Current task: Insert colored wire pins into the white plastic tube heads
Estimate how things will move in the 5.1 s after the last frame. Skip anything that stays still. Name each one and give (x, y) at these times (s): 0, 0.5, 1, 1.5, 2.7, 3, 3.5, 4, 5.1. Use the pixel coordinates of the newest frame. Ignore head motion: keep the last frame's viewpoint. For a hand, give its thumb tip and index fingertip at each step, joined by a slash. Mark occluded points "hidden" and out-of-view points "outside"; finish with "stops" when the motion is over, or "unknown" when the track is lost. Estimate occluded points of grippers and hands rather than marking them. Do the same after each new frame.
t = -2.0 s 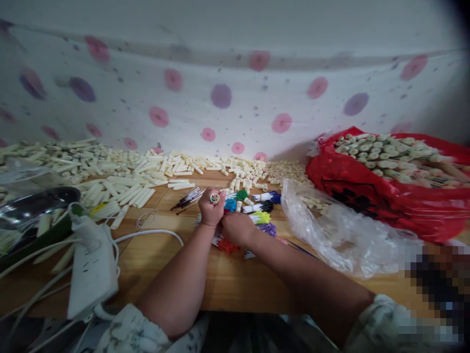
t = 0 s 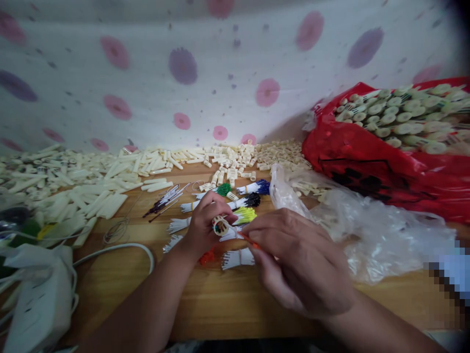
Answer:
white plastic tube head: (220, 226) (221, 226) (225, 224) (230, 218) (238, 244) (245, 256) (246, 255) (244, 256) (229, 218)
orange-tipped wire pin: (244, 237) (244, 237) (234, 228) hidden hidden hidden hidden hidden hidden
left hand: (234, 216)/(233, 217) (235, 219)/(233, 220) (231, 216)/(230, 219) (224, 215)/(230, 211) (242, 261)/(239, 260) (237, 266)/(234, 267) (237, 266)/(238, 265) (237, 270)/(234, 269) (243, 234)/(237, 236)
right hand: (255, 249)/(242, 249) (251, 247)/(238, 244) (242, 236)/(233, 230) (243, 220)/(238, 221) (265, 294)/(246, 290) (262, 258)/(263, 257) (267, 255)/(268, 254) (263, 257)/(266, 259) (277, 225)/(279, 232)

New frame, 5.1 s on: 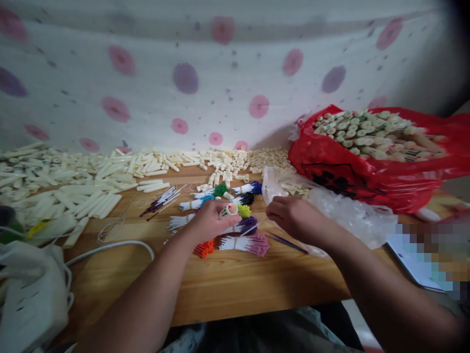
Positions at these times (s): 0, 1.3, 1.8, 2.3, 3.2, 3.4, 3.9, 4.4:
white plastic tube head: (230, 210) (224, 210) (228, 213) (230, 214) (236, 207) (236, 205) (225, 194) (205, 187)
pinkish-purple-tipped wire pin: (256, 226) (268, 208) (255, 208) (248, 206) hidden hidden hidden hidden
left hand: (243, 222)/(237, 226) (235, 206)/(238, 203) (238, 209)/(239, 207) (237, 211)/(238, 210) (230, 203)/(232, 202) (227, 201)/(229, 201) (219, 197)/(219, 198) (216, 189)/(213, 191)
right hand: (271, 214)/(273, 220) (284, 213)/(281, 218) (266, 217)/(259, 224) (254, 216)/(252, 214) (248, 205)/(244, 207) (247, 202)/(244, 204) (250, 195)/(241, 189) (407, 252)/(409, 245)

